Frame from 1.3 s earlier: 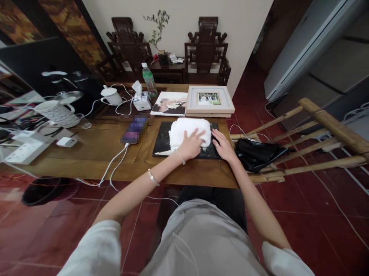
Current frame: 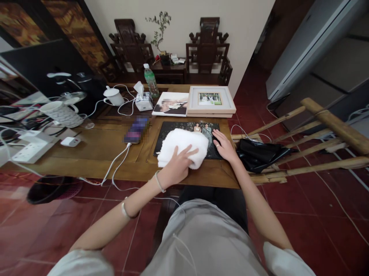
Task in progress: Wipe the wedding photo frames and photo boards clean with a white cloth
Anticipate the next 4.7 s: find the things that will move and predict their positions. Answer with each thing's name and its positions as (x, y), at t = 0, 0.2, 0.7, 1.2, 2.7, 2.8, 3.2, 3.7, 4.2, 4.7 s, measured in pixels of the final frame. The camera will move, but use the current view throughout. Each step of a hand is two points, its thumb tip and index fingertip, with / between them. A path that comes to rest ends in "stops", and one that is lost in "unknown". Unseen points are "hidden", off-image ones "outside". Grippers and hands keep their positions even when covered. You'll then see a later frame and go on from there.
folded white cloth: (182, 150) (170, 138) (162, 148) (164, 130) (179, 140) (180, 148) (176, 134) (184, 135) (185, 129) (185, 142)
left hand: (182, 164)/(192, 166) (172, 153)/(181, 154) (163, 165)/(172, 166) (167, 138)/(173, 139) (182, 155)/(188, 155) (182, 163)/(188, 164) (184, 147)/(187, 146) (189, 150)/(195, 150) (194, 137)/(197, 136) (194, 151)/(198, 154)

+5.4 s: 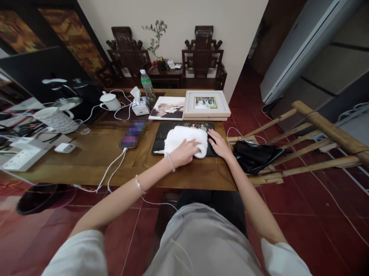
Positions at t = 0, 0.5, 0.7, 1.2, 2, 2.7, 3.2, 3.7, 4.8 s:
folded white cloth: (186, 143) (189, 133) (196, 140) (187, 146) (182, 125) (166, 135) (161, 147) (160, 130) (161, 127)
left hand: (189, 153)/(198, 155) (194, 144)/(202, 145) (202, 152)/(209, 154) (196, 152)/(200, 154) (189, 129)/(192, 131) (171, 144)/(179, 144) (162, 160)/(171, 163) (165, 139)/(172, 138) (164, 137)/(172, 136)
right hand: (208, 139)/(205, 131) (213, 133)/(209, 128) (214, 132)/(212, 125) (207, 138)/(202, 133) (206, 140)/(202, 133) stops

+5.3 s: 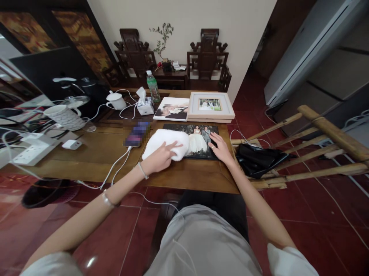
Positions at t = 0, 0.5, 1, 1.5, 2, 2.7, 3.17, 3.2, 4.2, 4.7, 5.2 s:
folded white cloth: (166, 146) (170, 133) (166, 138) (165, 133) (175, 136) (181, 147) (181, 135) (182, 139) (182, 149) (181, 127) (164, 151)
left hand: (166, 158)/(175, 161) (173, 144)/(181, 145) (168, 149)/(177, 150) (170, 146)/(178, 146) (178, 148)/(186, 149) (183, 160)/(192, 162) (187, 146)/(193, 146) (186, 151)/(193, 151) (185, 161)/(194, 162) (185, 136)/(192, 136) (165, 164)/(175, 166)

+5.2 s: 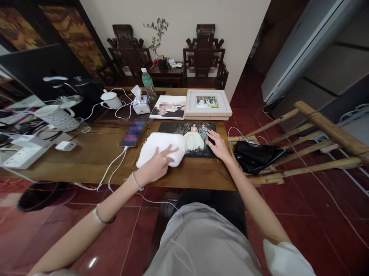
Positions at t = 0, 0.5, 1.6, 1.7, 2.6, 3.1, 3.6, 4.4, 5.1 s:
folded white cloth: (162, 150) (181, 125) (188, 143) (188, 149) (191, 154) (203, 125) (175, 131) (188, 125) (184, 133)
left hand: (163, 163)/(173, 165) (187, 134)/(193, 135) (194, 155)/(202, 156) (193, 160)/(202, 161) (198, 166)/(204, 167) (210, 128)/(212, 133) (180, 141)/(186, 142) (194, 135)/(201, 134) (190, 141)/(196, 143)
right hand: (206, 140)/(204, 132) (206, 140)/(205, 132) (211, 141)/(204, 133) (212, 140)/(204, 132) (214, 133)/(208, 130) (209, 140)/(204, 134) stops

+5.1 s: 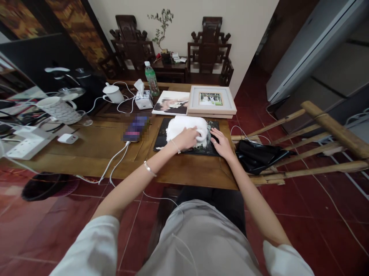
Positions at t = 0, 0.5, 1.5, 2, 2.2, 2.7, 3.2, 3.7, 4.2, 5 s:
folded white cloth: (187, 130) (189, 155) (185, 149) (177, 128) (180, 149) (177, 121) (173, 152) (175, 119) (168, 152) (160, 144)
left hand: (193, 139)/(198, 140) (196, 168)/(202, 170) (188, 163)/(196, 165) (181, 139)/(188, 140) (180, 164)/(189, 167) (180, 130)/(186, 132) (173, 164)/(183, 169) (177, 129)/(184, 130) (164, 166)/(174, 172) (158, 159)/(167, 163)

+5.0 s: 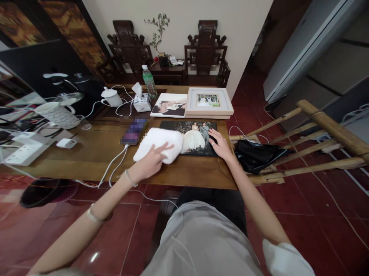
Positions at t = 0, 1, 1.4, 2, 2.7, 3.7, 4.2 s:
folded white cloth: (159, 146) (162, 133) (163, 142) (164, 131) (167, 141) (173, 133) (178, 143)
left hand: (157, 161)/(166, 164) (165, 146)/(172, 147) (163, 156)/(173, 159) (169, 143)/(176, 142) (168, 153)/(177, 154) (177, 143)/(185, 145) (180, 157)/(190, 158)

